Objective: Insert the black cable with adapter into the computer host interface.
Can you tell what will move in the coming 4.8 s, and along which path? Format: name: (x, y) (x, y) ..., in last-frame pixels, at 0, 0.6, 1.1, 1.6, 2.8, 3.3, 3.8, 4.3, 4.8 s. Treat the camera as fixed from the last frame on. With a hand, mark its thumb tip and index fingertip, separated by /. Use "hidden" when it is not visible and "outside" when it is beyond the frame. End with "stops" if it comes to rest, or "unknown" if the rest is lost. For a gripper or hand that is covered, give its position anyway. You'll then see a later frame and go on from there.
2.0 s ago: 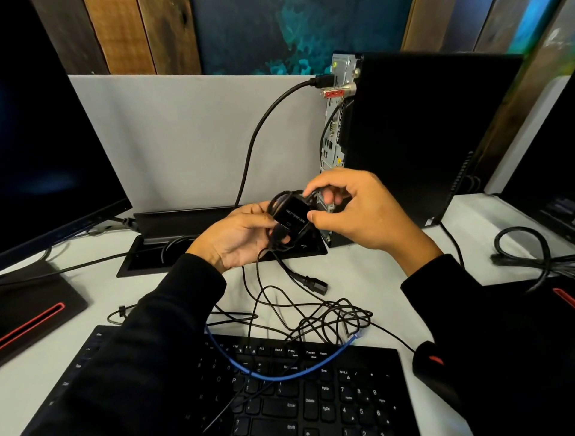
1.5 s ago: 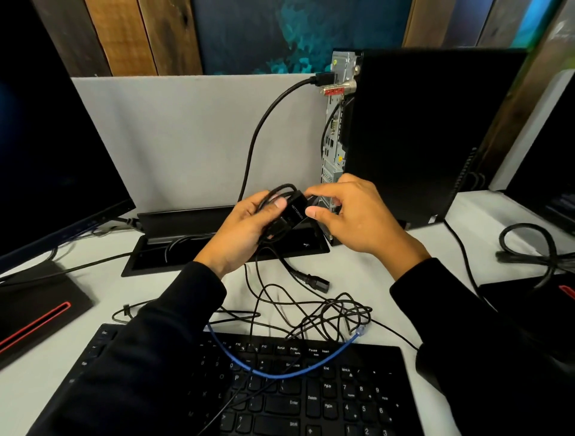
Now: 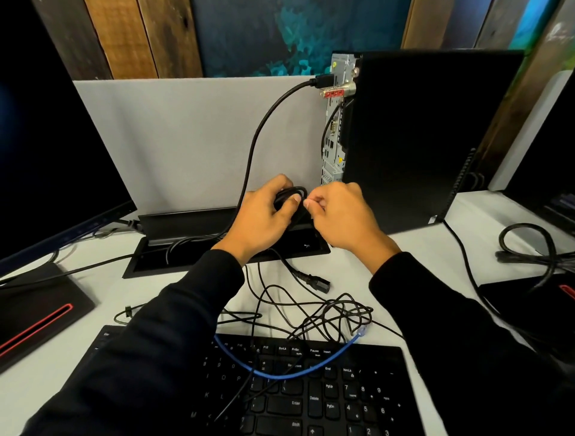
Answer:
black adapter with short cable: (295, 212) (290, 218) (294, 216) (301, 207) (295, 197) (257, 200) (246, 192) (254, 208) (258, 200)
coiled black cable: (290, 198) (290, 207) (293, 209) (290, 188) (288, 225) (278, 222) (286, 225) stops
left hand: (295, 194)/(293, 197) (278, 209)/(294, 208) (282, 211)/(290, 174) (288, 195)/(288, 155) (293, 191)/(296, 174) (257, 123)/(243, 152) (221, 119)/(216, 149) (279, 119)/(265, 155) (281, 85)/(296, 102)
right hand: (309, 200)/(312, 215) (297, 205)/(298, 212) (296, 190)/(293, 217) (306, 149)/(306, 167) (293, 154)/(300, 142) (274, 208)/(273, 200) (303, 209)/(314, 220) (293, 207)/(288, 179) (323, 76)/(328, 86)

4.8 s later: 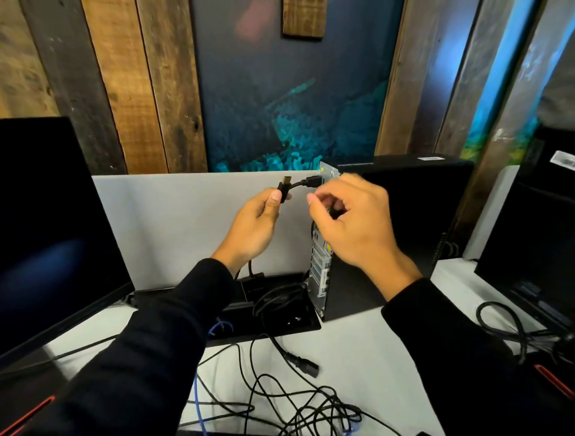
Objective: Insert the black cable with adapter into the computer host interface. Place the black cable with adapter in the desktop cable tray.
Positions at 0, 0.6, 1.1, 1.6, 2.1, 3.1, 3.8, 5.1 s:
black adapter with short cable: (253, 284) (262, 269) (274, 261) (275, 264) (278, 261) (270, 268) stops
coiled black cable: (280, 303) (280, 303) (280, 303) (280, 303) (280, 303) (284, 282) (275, 293) (277, 298)
left hand: (278, 191)/(290, 201) (299, 192)/(295, 186) (306, 186)/(305, 174) (309, 184)/(310, 178) (311, 183)/(313, 176) (278, 296)/(283, 293) (260, 307)/(263, 309) (265, 314)/(270, 289)
right hand: (314, 195)/(318, 201) (340, 173)/(339, 161) (341, 172)/(339, 162) (342, 171)/(339, 162) (343, 170)/(337, 164) (304, 303)/(307, 307) (287, 324)/(291, 309) (279, 322)/(283, 320)

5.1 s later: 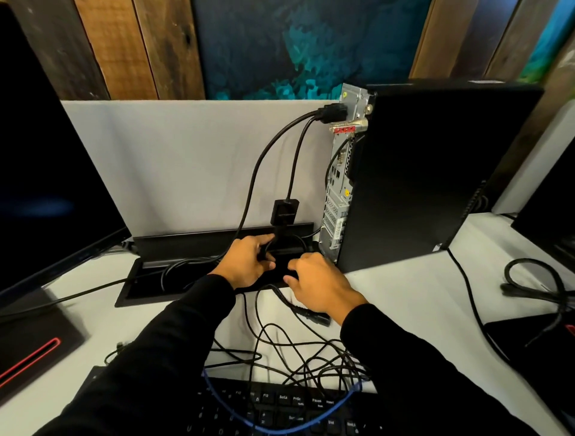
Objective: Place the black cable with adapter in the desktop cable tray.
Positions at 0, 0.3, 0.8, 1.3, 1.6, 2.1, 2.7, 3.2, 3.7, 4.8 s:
coiled black cable: (285, 249) (283, 251) (283, 252) (278, 253) (276, 256) (276, 258) (275, 261) (274, 249) (263, 252) (266, 242)
left hand: (272, 265)/(278, 239) (278, 261)/(279, 244) (274, 255)/(280, 240) (265, 274)/(265, 268) (265, 274)/(260, 269) (256, 271)/(255, 264) (271, 270)/(265, 268) (277, 254)/(281, 236) (266, 263)/(269, 240) (261, 248)/(262, 240)
right hand: (287, 273)/(292, 271) (296, 268)/(293, 231) (301, 269)/(298, 234) (303, 272)/(300, 242) (299, 266)/(291, 237) (301, 265)/(297, 256) (289, 264)/(289, 248) (277, 248)/(273, 241) (268, 259)/(265, 247) (277, 235)/(275, 232)

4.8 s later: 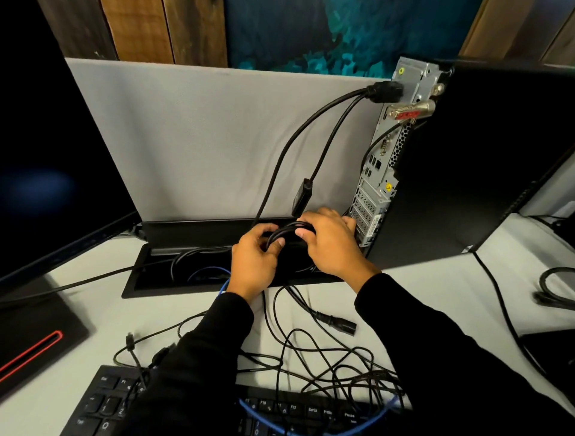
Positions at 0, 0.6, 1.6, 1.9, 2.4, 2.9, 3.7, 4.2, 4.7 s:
coiled black cable: (288, 234) (289, 232) (286, 237) (281, 239) (298, 238) (295, 245) (288, 227) (282, 225) (289, 218)
left hand: (281, 240)/(282, 231) (276, 235)/(285, 227) (281, 231)/(279, 229) (284, 237)/(286, 229) (270, 238)/(282, 229) (282, 263)/(279, 259) (297, 225)/(300, 217) (276, 223)/(290, 226) (283, 211)/(301, 216)
right hand: (299, 227)/(297, 223) (307, 227)/(299, 228) (311, 253)/(306, 257) (290, 238)/(284, 227) (324, 232)/(319, 233) (308, 250)/(310, 251) (309, 186)/(305, 174) (305, 182)/(302, 183) (307, 176)/(304, 187)

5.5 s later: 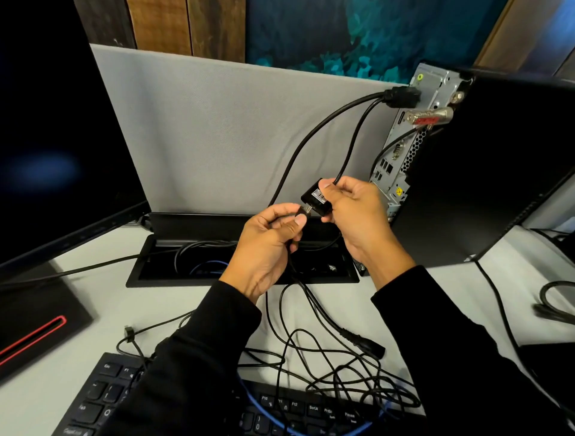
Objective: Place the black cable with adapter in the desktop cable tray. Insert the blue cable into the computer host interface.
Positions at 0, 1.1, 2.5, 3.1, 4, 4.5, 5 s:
coiled black cable: (299, 220) (305, 226) (298, 257) stops
blue ethernet cable: (286, 427) (286, 427) (286, 427) (286, 427) (240, 381) (250, 319) (256, 319)
black power cord: (365, 344) (365, 344) (365, 344) (390, 396) outside stops
left hand: (303, 220)/(302, 211) (311, 223)/(310, 219) (315, 306)/(310, 307) (294, 364)/(303, 364) (179, 331)/(189, 329) (169, 295)/(170, 315) (205, 311)/(186, 324)
right hand: (322, 181)/(317, 186) (322, 193)/(322, 192) (340, 281)/(356, 233) (337, 332)/(329, 320) (302, 395)/(316, 371) (326, 384)/(310, 314) (328, 354)/(303, 282)

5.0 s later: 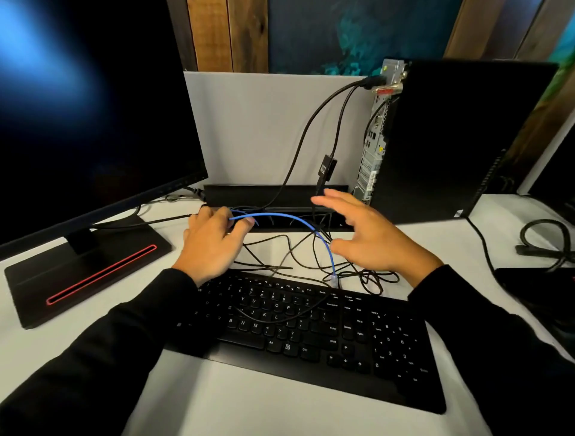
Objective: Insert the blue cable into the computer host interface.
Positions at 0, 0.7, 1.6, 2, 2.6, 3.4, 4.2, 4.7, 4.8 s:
blue ethernet cable: (280, 215) (243, 161) (356, 119) (330, 152) (321, 151) (309, 129) (305, 154) (313, 210) (313, 192)
left hand: (250, 216)/(236, 233) (219, 178)/(216, 207) (296, 166)/(290, 173) (283, 185)/(290, 199) (283, 222)/(289, 227) (282, 106)/(291, 110) (262, 162)/(262, 175) (283, 222)/(287, 221) (263, 219)/(255, 229)
right hand: (329, 245)/(310, 198) (330, 275)/(329, 264) (434, 99)/(432, 98) (402, 159)/(393, 159) (390, 184)/(386, 201) (396, 169)/(387, 185) (436, 193)/(419, 153) (337, 200)/(351, 209) (380, 158)/(398, 182)

